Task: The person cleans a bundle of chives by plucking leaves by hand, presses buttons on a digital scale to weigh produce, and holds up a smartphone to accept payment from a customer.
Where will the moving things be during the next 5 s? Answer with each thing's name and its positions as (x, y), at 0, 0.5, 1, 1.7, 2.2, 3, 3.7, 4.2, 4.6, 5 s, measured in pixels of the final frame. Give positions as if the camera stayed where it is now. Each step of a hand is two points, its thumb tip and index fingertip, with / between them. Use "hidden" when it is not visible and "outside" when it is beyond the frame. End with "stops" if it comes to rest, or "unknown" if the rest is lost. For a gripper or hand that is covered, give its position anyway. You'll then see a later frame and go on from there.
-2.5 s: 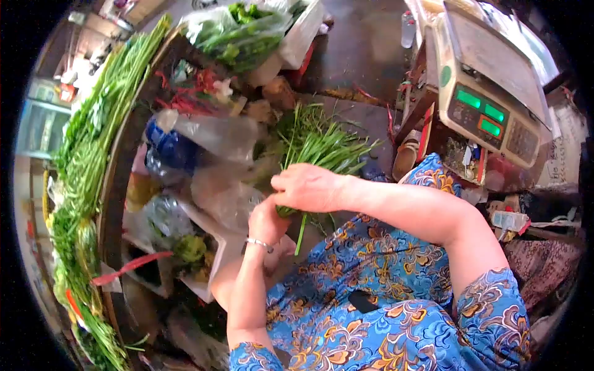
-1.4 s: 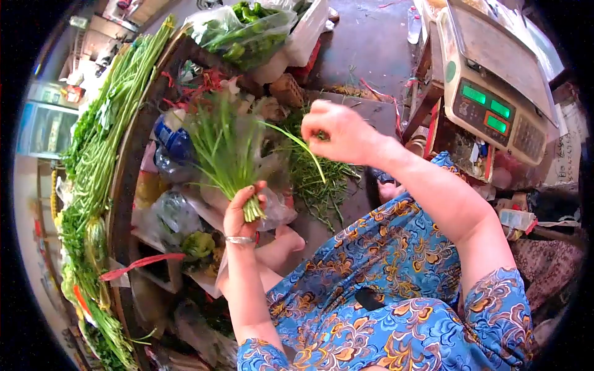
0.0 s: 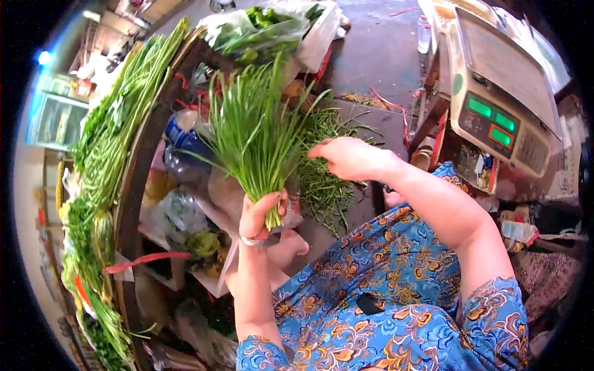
bundle of green chives: (259, 144) (259, 149) (283, 154) (285, 158) (288, 161) (283, 161) (286, 160) (284, 161) (290, 160) (285, 162)
left hand: (277, 195)/(276, 181) (278, 204)/(277, 192) (295, 216)/(294, 200) (286, 223)/(288, 207) (288, 226)/(291, 213) (291, 220)/(291, 210) (293, 221)/(293, 210) (285, 228)/(287, 207) (290, 230)/(292, 209) (284, 230)/(284, 206)
right hand: (333, 162)/(314, 154) (313, 141)/(310, 136) (326, 118)/(326, 85) (363, 82)/(361, 77) (326, 127)/(321, 113) (327, 124)/(320, 112) (336, 115)/(330, 114) (331, 126)/(328, 104) (351, 99)/(345, 96) (343, 113)/(337, 103)

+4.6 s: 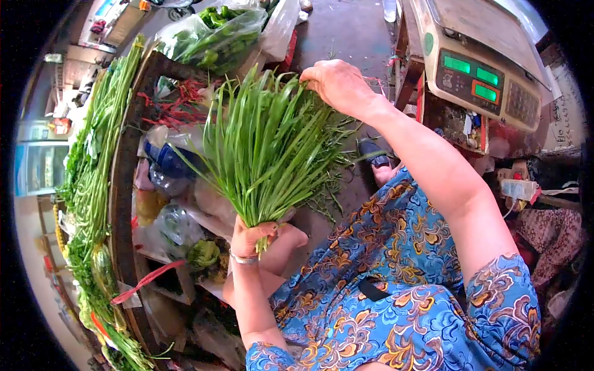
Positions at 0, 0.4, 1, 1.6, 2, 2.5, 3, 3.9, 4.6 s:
bundle of green chives: (260, 156) (256, 158) (261, 151) (219, 160) (218, 163) (214, 164) (232, 160) (262, 164) (274, 167)
left hand: (273, 228)/(273, 205) (268, 229)/(264, 204) (275, 220)/(277, 199) (244, 226)/(237, 206) (243, 225)/(238, 207) (240, 225)/(239, 207) (255, 224)/(248, 210) (274, 233)/(271, 213) (276, 239)/(275, 219)
right hand: (312, 80)/(305, 77) (302, 96)/(294, 88) (305, 103)/(300, 103) (318, 70)/(314, 56) (317, 105)/(313, 100) (314, 93)/(305, 80) (297, 117)/(286, 108) (292, 120)/(268, 97) (315, 53)/(320, 54)

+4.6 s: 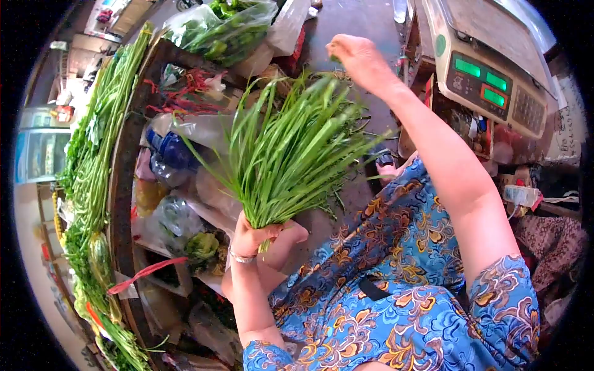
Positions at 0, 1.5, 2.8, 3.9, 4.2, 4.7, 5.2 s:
bundle of green chives: (281, 160) (292, 162) (245, 155) (246, 153) (234, 159) (224, 155) (241, 156)
left hand: (279, 232)/(279, 212) (279, 235)/(284, 215) (261, 207)/(260, 192) (266, 204)/(264, 196) (255, 206)/(251, 195) (245, 202)/(244, 193) (257, 210)/(256, 195)
right hand: (328, 46)/(333, 48) (330, 46)/(326, 44) (299, 117)/(289, 101) (292, 110)/(294, 104) (313, 62)/(319, 59) (300, 117)/(292, 113) (293, 109)/(293, 99)

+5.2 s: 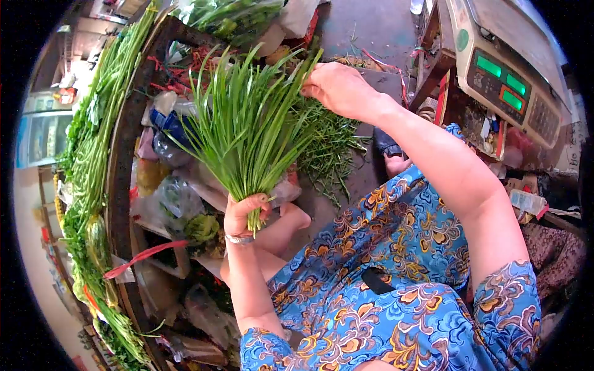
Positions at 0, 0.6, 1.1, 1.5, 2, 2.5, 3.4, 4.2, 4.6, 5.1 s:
bundle of green chives: (247, 137) (265, 136) (262, 134) (267, 135) (267, 134) (269, 134) (267, 136) (267, 137) (256, 136) (230, 110)
left hand: (261, 196)/(261, 179) (275, 198)/(273, 174) (278, 189)/(276, 177) (285, 191)/(285, 178) (285, 188)/(283, 182) (288, 186)/(285, 181) (286, 184)/(286, 178) (285, 184)/(284, 176) (273, 182)/(271, 179) (241, 174)/(227, 166)
right hand: (305, 91)/(305, 80) (294, 108)/(292, 85) (310, 70)/(314, 69) (282, 120)/(279, 96) (297, 89)/(301, 88) (286, 133)/(280, 123) (285, 138)/(286, 124) (283, 142)/(280, 129) (300, 85)/(302, 84) (312, 135)/(290, 119)

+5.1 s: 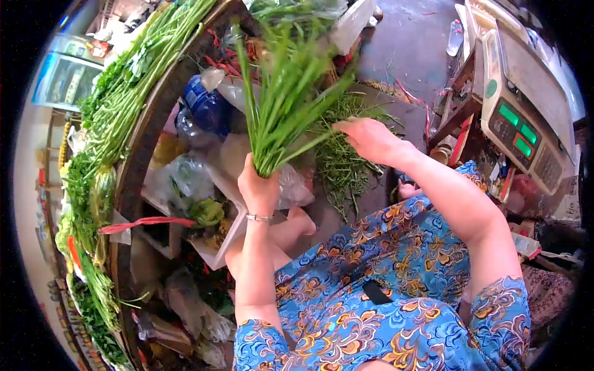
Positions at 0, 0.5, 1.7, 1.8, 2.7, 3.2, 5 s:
bundle of green chives: (281, 102) (286, 125) (305, 138) (305, 135) (304, 139) (318, 136) (224, 126)
left hand: (276, 163)/(264, 153) (245, 161)/(226, 152) (257, 168)/(239, 152) (255, 168)/(239, 153) (263, 166)/(245, 151) (255, 169)/(255, 151) (261, 172)/(264, 170)
right hand: (349, 145)/(333, 125) (377, 139)/(362, 129) (376, 76)/(376, 74) (371, 83)/(372, 76) (353, 123)/(356, 125) (363, 82)/(373, 100) (402, 127)/(393, 112)

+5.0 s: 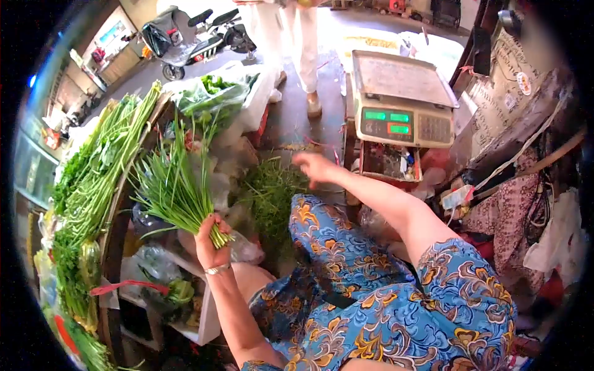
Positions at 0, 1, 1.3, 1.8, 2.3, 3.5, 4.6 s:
bundle of green chives: (181, 190) (201, 218) (201, 221) (205, 215) stops
left hand: (210, 217)/(211, 216) (223, 233)/(227, 236) (222, 235)/(226, 237) (226, 233)/(230, 236) (227, 231)/(231, 234) stops
right hand: (298, 164)/(289, 157) (407, 149)/(405, 138) (424, 149)/(427, 133) (428, 150)/(433, 135) (426, 155)/(429, 136) (374, 208)/(370, 205) (367, 220)/(363, 216)

